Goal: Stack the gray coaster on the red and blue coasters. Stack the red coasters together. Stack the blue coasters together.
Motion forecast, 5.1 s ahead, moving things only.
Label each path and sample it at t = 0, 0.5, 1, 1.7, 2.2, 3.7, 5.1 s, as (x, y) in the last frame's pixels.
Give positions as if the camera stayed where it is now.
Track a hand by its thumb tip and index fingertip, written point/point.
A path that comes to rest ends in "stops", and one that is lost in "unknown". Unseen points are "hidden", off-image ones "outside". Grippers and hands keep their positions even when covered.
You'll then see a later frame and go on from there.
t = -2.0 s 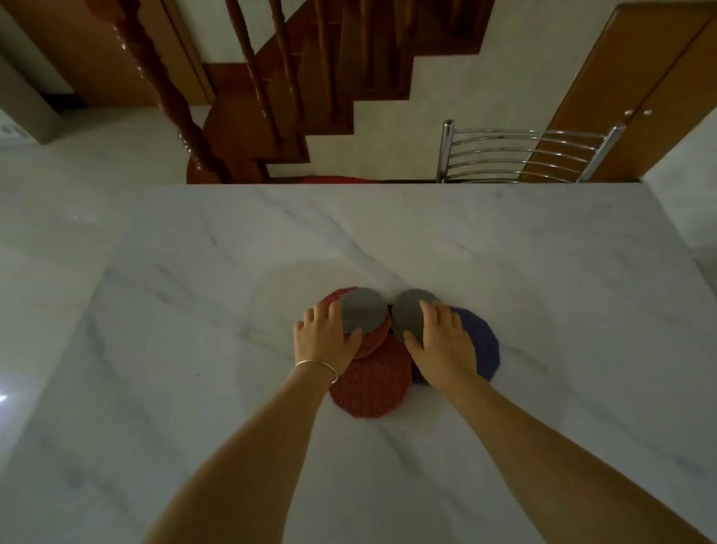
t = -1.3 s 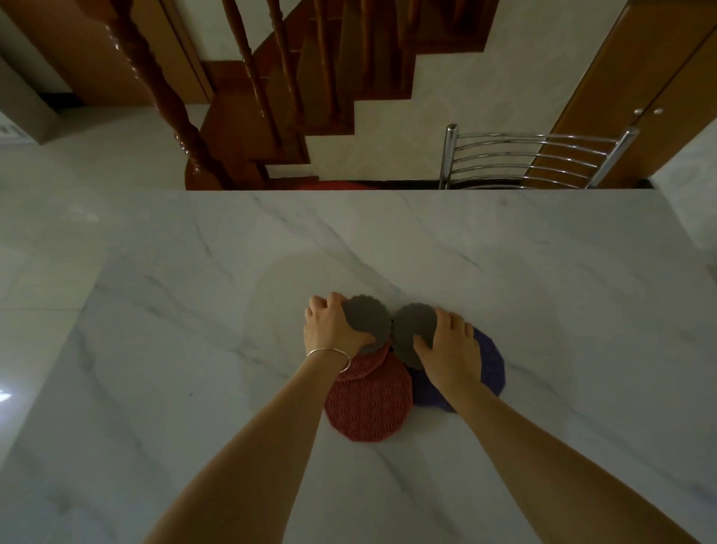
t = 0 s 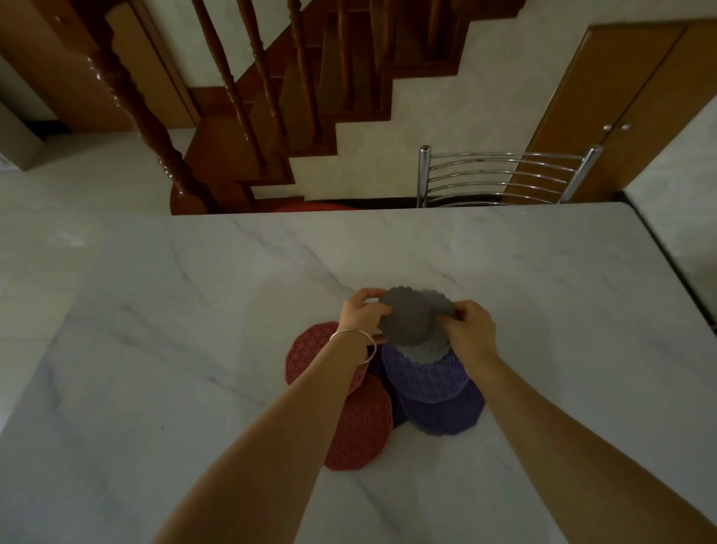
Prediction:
red polygonal coaster: (325, 359) (325, 359) (323, 364) (280, 374) (270, 399) (226, 414) (232, 402)
red polygonal coaster: (352, 422) (352, 422) (352, 422) (352, 422) (352, 422) (312, 352) (251, 389)
blue polygonal coaster: hidden hidden hidden hidden hidden (303, 433) (326, 398)
left hand: (387, 311)/(389, 297) (392, 306)/(387, 288) (305, 359)/(299, 338) (245, 404)/(250, 402) (234, 412)/(237, 403) (197, 407)/(205, 409) (215, 411)/(211, 391)
right hand: (439, 316)/(440, 315) (456, 322)/(461, 305) (340, 350)/(348, 330) (300, 339)/(299, 337) (313, 371)/(306, 364) (325, 336)/(325, 332) (362, 376)/(364, 382)

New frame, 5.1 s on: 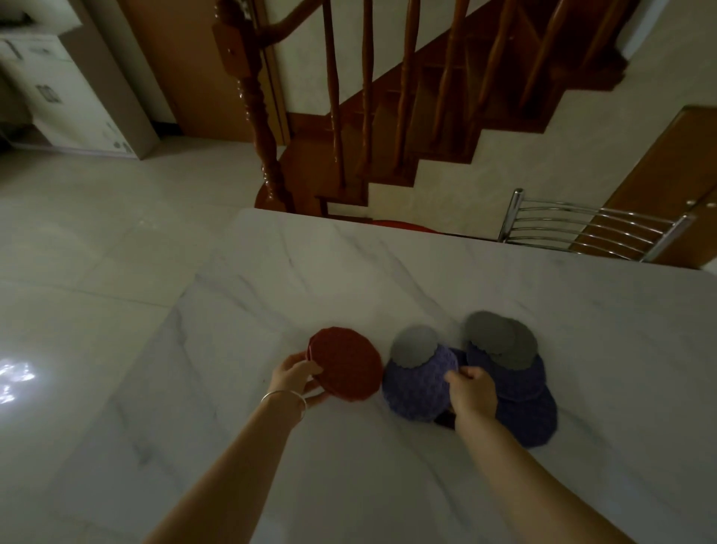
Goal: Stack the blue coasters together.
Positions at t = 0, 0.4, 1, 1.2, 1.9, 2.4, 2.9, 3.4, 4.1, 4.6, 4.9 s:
gray scalloped coaster: (512, 354) (512, 354) (512, 354) (512, 354) (512, 354) (512, 354) (512, 354) (509, 339) (511, 359) stops
blue polygonal coaster: (420, 381) (430, 322) (348, 363) (344, 367) (350, 359) (353, 359) (353, 360) (354, 359) (350, 369) hidden hidden
blue polygonal coaster: (506, 368) (506, 368) (506, 368) (506, 368) (506, 368) (506, 368) (506, 370) (519, 351) (357, 345) (353, 359) (354, 361)
left hand: (321, 373)/(319, 356) (319, 375)/(317, 360) (324, 377)/(313, 361) (324, 378)/(314, 359) (323, 361)/(317, 344) (325, 363)/(319, 345) (325, 365)/(320, 347) (327, 365)/(321, 346) (318, 342)/(323, 345) (330, 366)/(320, 349) (328, 367)/(319, 351)
right hand: (449, 372)/(450, 378) (447, 301)/(455, 295) (381, 367)/(390, 363) (387, 369)/(396, 361) (496, 380)/(546, 377) (498, 382)/(548, 370) (489, 372)/(549, 371) (541, 344)/(543, 332) (387, 354)/(385, 332) (397, 359)/(405, 337) (468, 410)/(489, 379)

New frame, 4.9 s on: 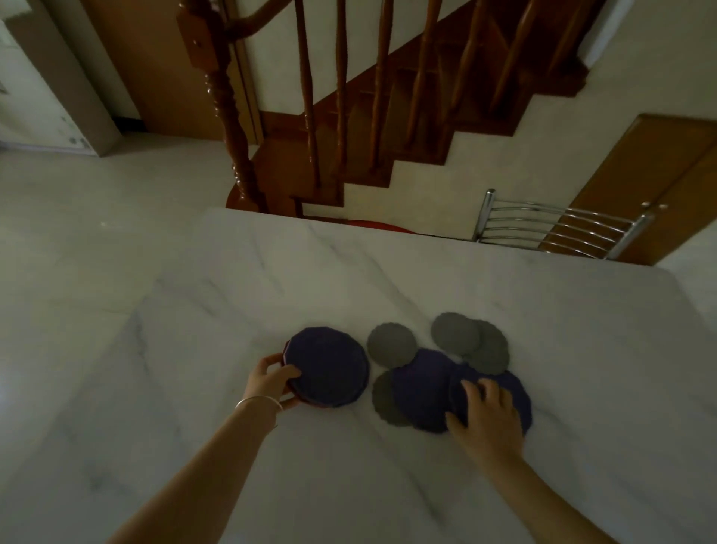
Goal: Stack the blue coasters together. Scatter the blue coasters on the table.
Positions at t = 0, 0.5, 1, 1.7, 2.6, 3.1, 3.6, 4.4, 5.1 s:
blue polygonal coaster: (490, 402) (489, 399) (489, 392) (372, 311) (328, 360) (329, 359) (325, 361) hidden hidden
blue polygonal coaster: (429, 389) (429, 389) (429, 389) (429, 389) (429, 389) (433, 364) (335, 314) (330, 357) (381, 369)
left hand: (300, 373)/(291, 357) (298, 372)/(295, 358) (299, 370)/(293, 355) (297, 357)/(294, 352) (302, 367)/(295, 351) (305, 365)/(298, 349) (292, 347)/(298, 353) (311, 371)/(298, 357) (350, 373)/(340, 357)
right hand: (444, 410)/(465, 378) (458, 431)/(501, 368) (471, 419)/(480, 388) (384, 322)/(382, 311) (414, 427)/(423, 380) (446, 419)/(436, 393) (350, 336)/(345, 317) (335, 384)/(333, 357) (417, 352)/(418, 349)

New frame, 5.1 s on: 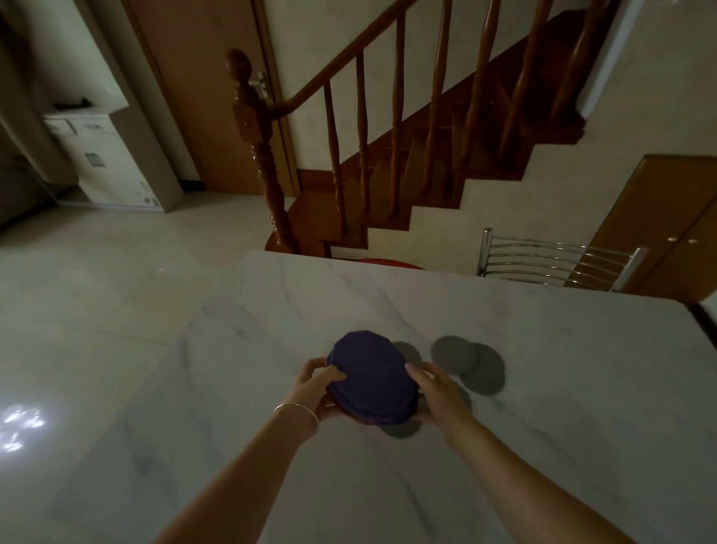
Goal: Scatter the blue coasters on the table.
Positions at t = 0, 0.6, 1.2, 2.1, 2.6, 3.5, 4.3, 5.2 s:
red polygonal coaster: hidden hidden hidden hidden hidden hidden outside (461, 541)
blue polygonal coaster: hidden hidden (676, 522) (705, 434) (602, 447) outside (662, 538) outside
blue polygonal coaster: (372, 376) (516, 393) outside outside (712, 452) stops
left hand: (346, 378)/(340, 367) (491, 393)/(476, 369) (658, 508)/(657, 498) (708, 442)/(706, 429) (603, 452)/(587, 438) outside outside/(607, 518) (432, 524)/(427, 521)
right hand: (404, 363)/(410, 365) (570, 387)/(572, 371) outside outside outside outside outside outside

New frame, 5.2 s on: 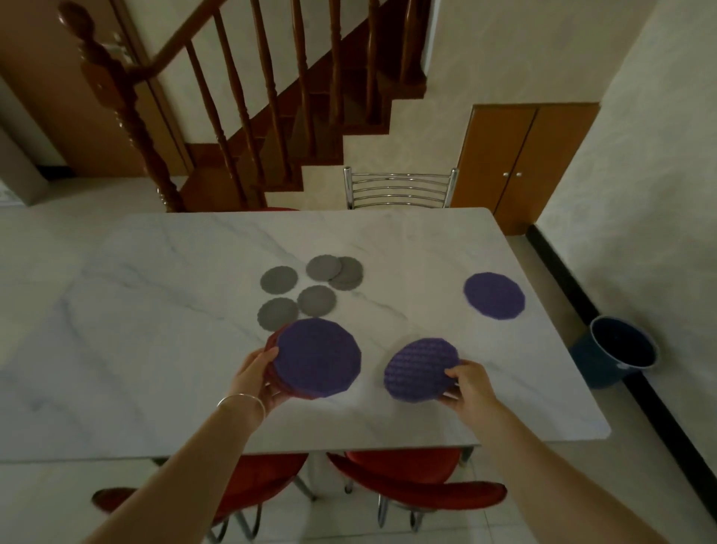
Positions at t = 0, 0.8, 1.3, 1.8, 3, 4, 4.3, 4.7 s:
red polygonal coaster: (305, 360) (315, 368) (324, 368) (253, 351) (15, 364) (49, 380) (50, 371) outside
blue polygonal coaster: hidden hidden hidden hidden (21, 361) (54, 378) (55, 368) outside
blue polygonal coaster: (317, 357) (327, 366) (336, 367) (277, 350) (172, 371) (172, 380) (154, 378) (153, 379)
blue polygonal coaster: (421, 369) (396, 383) (397, 384) (390, 379) stops
left hand: (283, 354)/(280, 354) (294, 360)/(293, 360) (303, 360)/(301, 358) (237, 344)/(236, 342) outside (25, 382)/(36, 372) (24, 371)/(34, 364) outside
right hand: (444, 376)/(439, 364) (415, 400)/(425, 368) (410, 409)/(413, 378) (286, 333)/(294, 332) (171, 379)/(166, 376) (148, 406)/(181, 376) (138, 371)/(152, 353) (29, 315)/(45, 320)

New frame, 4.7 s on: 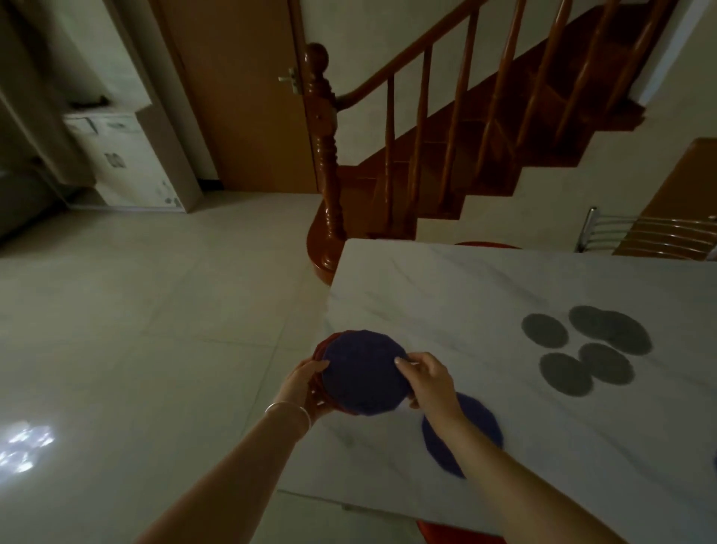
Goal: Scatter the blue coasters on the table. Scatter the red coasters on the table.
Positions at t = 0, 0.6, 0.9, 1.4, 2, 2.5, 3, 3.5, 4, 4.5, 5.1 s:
red polygonal coaster: hidden (264, 305) (275, 283) (314, 253) (337, 261) (348, 262) (348, 216) (385, 184) (444, 169) (487, 181) (543, 231)
red polygonal coaster: (354, 372) (268, 303) (279, 281) (318, 253) (340, 262) (351, 262) (351, 214) (390, 187) (448, 172) (487, 185) (538, 235)
blue polygonal coaster: (366, 371) (301, 313) (351, 301) (364, 314) (364, 317) stops
left hand: (332, 367)/(331, 362) (247, 294)/(250, 289) (262, 273)/(262, 269) (304, 243)/(306, 240) (330, 248)/(338, 247) (341, 247)/(351, 249) (340, 203)/(351, 206) (382, 167)/(390, 178) (440, 158)/(450, 160) (492, 173)/(498, 177) (554, 221)/(562, 229)
right hand: (398, 357)/(401, 363) (320, 315)/(322, 313) (362, 308)/(363, 305) (367, 322)/(372, 322) (358, 325)/(384, 326) (353, 323)/(383, 328) (369, 218)/(365, 223) (401, 198)/(404, 197) (455, 180)/(461, 185) (481, 194)/(485, 198) (524, 246)/(524, 248)

